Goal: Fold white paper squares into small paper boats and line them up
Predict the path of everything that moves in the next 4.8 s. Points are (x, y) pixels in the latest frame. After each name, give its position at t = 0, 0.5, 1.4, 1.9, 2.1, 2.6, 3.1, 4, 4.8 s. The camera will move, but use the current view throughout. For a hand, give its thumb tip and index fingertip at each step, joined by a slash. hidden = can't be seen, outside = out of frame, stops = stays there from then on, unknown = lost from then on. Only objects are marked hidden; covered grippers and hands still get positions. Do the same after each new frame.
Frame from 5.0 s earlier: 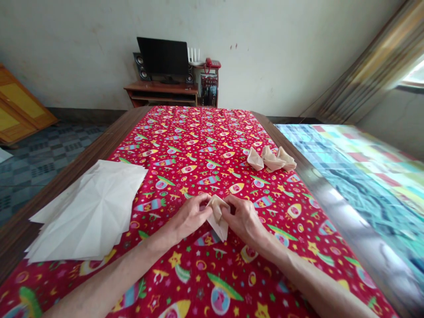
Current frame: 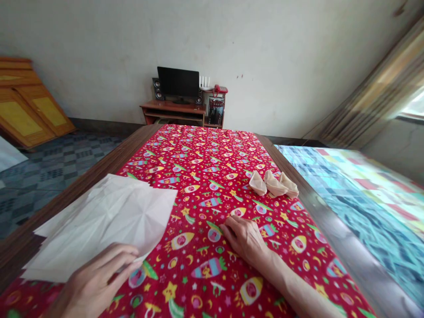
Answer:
white paper sheet: hidden (195, 213) (202, 215) (209, 227) (212, 223) (210, 219) stops
right hand: (224, 226)/(228, 233) (223, 234)/(216, 226) (224, 240)/(217, 239) (239, 251)/(235, 254) (234, 230)/(242, 243) (229, 214)/(232, 222) (228, 211)/(231, 219) (227, 211)/(230, 217) (232, 211)/(230, 211)

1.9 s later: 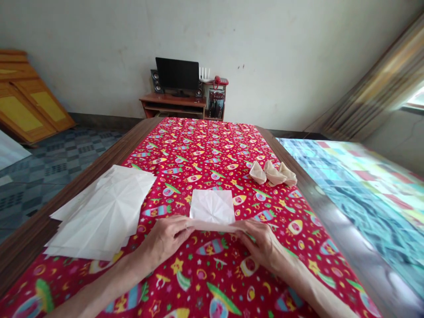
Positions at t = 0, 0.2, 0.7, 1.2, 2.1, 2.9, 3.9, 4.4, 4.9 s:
white paper sheet: (212, 212) (214, 209) (212, 206) (211, 205) (211, 203) (213, 204) (212, 205) (217, 204) (213, 201)
left hand: (192, 227)/(195, 231) (193, 214)/(187, 226) (195, 202)/(189, 211) (195, 202)/(188, 204) (220, 230)/(225, 211) (220, 230)/(226, 214) (198, 234)/(206, 217) (208, 215)/(211, 196) (202, 217)/(203, 208)
right hand: (240, 232)/(236, 235) (235, 214)/(242, 226) (230, 201)/(233, 208) (229, 198)/(232, 206) (228, 198)/(231, 204) (233, 197)/(232, 198) (227, 236)/(220, 215) (230, 207)/(227, 195) (212, 222)/(207, 218)

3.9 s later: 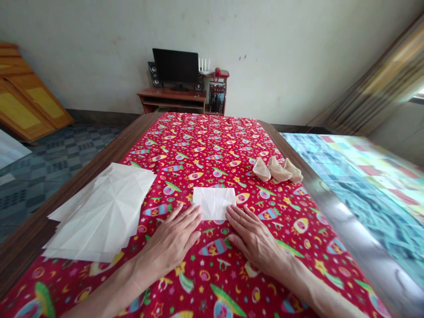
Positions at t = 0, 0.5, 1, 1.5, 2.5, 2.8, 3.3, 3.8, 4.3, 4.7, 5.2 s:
white paper sheet: (214, 203) (219, 202) (215, 200) (215, 200) (211, 212) (211, 210) (213, 211) (210, 208) (210, 208) (209, 205) (210, 210)
left hand: (200, 233)/(208, 216) (210, 213)/(213, 194) (205, 216)/(205, 207) (203, 220)/(209, 207) (197, 226)/(198, 229) (199, 214)/(196, 223) (202, 217)/(212, 203) (206, 230)/(222, 219) (207, 233)/(223, 218) (209, 238)/(221, 219) (188, 241)/(201, 226)
right hand: (230, 236)/(223, 214) (233, 206)/(229, 193) (215, 221)/(209, 216) (217, 221)/(211, 216) (230, 222)/(229, 226) (228, 215)/(232, 223) (227, 211)/(232, 219) (227, 209)/(232, 217) (227, 210)/(229, 213) (222, 247)/(215, 219) (233, 241)/(224, 220)

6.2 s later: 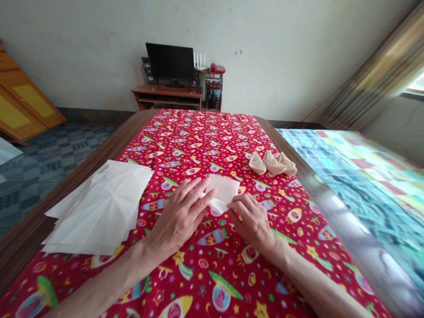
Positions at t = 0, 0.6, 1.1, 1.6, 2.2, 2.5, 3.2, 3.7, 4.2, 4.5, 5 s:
white paper sheet: (221, 192) (219, 202) (219, 201) (220, 201) (220, 201) (220, 200) (218, 202) (218, 202) (222, 210) (220, 215) (217, 214)
left hand: (202, 207)/(215, 191) (212, 218)/(209, 224) (209, 211)/(204, 219) (209, 212)/(204, 219) (208, 211)/(210, 206) (210, 218)/(223, 212) (192, 228)/(214, 215) (199, 229)/(215, 219) (197, 213)/(212, 209) (196, 220)/(215, 211) (191, 238)/(214, 225)
right hand: (231, 207)/(230, 209) (228, 220)/(229, 225) (231, 233)/(221, 221) (231, 233)/(222, 220) (231, 232)/(224, 220) (230, 229)/(224, 220) (235, 232)/(228, 221) (241, 217)/(233, 209) (241, 221)/(234, 216) (232, 246)/(222, 241) (226, 234)/(222, 236)

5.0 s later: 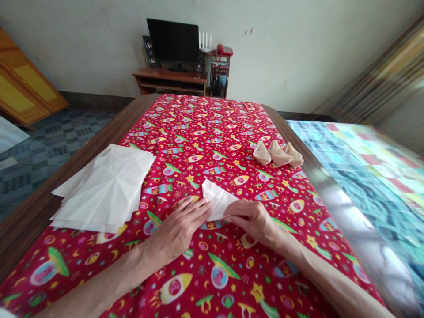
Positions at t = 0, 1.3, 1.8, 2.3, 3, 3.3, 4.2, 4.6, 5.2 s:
left hand: (192, 222)/(215, 211) (196, 225)/(220, 213) (202, 213)/(219, 203) (200, 219)/(222, 211) (201, 222)/(220, 213) (199, 221)/(222, 213) (198, 220)/(221, 212) (205, 226)/(219, 212) (214, 213)/(212, 214)
right hand: (227, 220)/(223, 221) (222, 203)/(227, 207) (222, 203)/(228, 207) (222, 203)/(228, 207) (222, 228)/(211, 215) (238, 235)/(225, 218) (227, 237)/(217, 220) (240, 229)/(229, 219) (234, 211)/(232, 212)

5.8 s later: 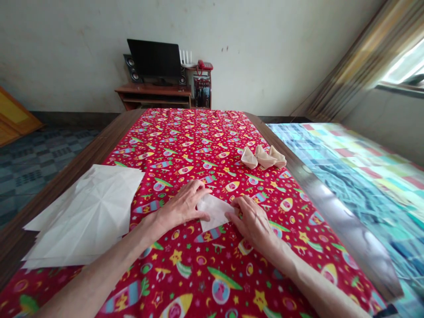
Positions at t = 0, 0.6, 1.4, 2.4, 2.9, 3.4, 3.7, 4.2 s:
white paper sheet: (214, 211) (214, 212) (213, 213) (213, 210) (213, 211) (212, 211) (214, 211) (212, 203)
left hand: (208, 217)/(211, 194) (207, 218)/(212, 198) (207, 212)/(202, 207) (212, 237)/(217, 212) (197, 232)/(207, 212) (197, 205)/(198, 202) (204, 209)/(202, 197) (202, 197)/(197, 201)
right hand: (231, 213)/(233, 211) (232, 212)/(232, 212) (226, 207)/(226, 210) (228, 233)/(219, 215) (237, 232)/(225, 215) (226, 212)/(230, 214) (228, 210)/(227, 196) (227, 200)/(226, 200)

